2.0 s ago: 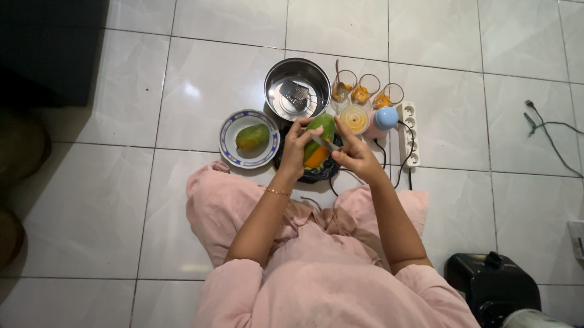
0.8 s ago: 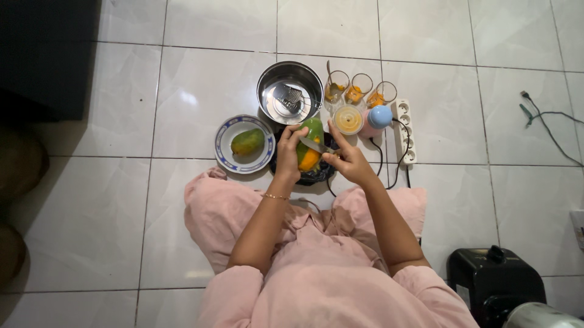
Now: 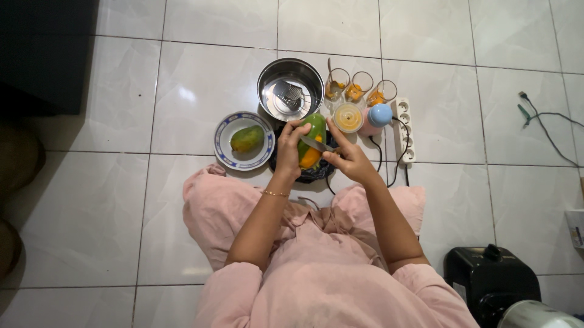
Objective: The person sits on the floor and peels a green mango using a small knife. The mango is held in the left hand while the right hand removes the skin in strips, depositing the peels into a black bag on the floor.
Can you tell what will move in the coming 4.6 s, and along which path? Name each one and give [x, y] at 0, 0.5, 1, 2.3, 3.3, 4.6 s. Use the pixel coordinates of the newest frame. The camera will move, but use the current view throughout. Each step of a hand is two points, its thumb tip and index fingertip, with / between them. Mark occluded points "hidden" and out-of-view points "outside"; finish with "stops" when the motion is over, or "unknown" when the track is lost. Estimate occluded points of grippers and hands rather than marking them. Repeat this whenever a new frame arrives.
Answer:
right hand: [324, 156]/[330, 120] [324, 154]/[332, 118] [323, 152]/[331, 116] [328, 149]/[330, 118] [326, 149]/[322, 130] [325, 149]/[321, 132]

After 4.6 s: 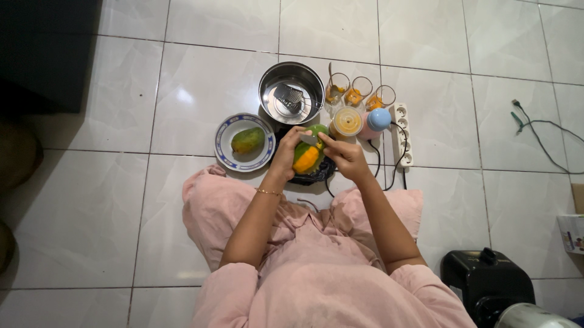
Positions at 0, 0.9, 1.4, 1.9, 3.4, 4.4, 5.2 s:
partly peeled green mango: [310, 150] [308, 149] [303, 148] [305, 148] [306, 138] [314, 148] [313, 148]
small knife: [318, 143] [342, 130] [329, 129] [325, 138] [330, 135] [323, 150] [323, 151]
left hand: [306, 132]/[309, 133] [303, 135]/[306, 133] [293, 131]/[305, 133] [295, 130]/[305, 131] [291, 127]/[304, 125] [305, 131]/[313, 123] [304, 131]/[312, 124]
right hand: [325, 152]/[321, 135] [345, 129]/[343, 116] [331, 140]/[328, 127] [332, 148]/[323, 132] [334, 145]/[332, 122] [325, 157]/[333, 121] [326, 159]/[332, 123]

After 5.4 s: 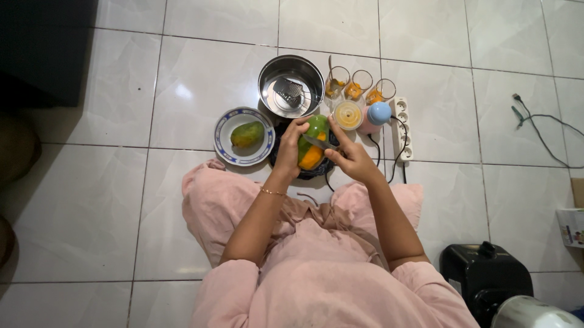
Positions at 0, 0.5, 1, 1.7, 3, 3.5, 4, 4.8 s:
right hand: [326, 153]/[333, 117] [326, 152]/[335, 116] [325, 151]/[331, 114] [327, 150]/[335, 112] [329, 148]/[335, 115] [328, 148]/[331, 118] [330, 149]/[324, 127] [327, 147]/[329, 116]

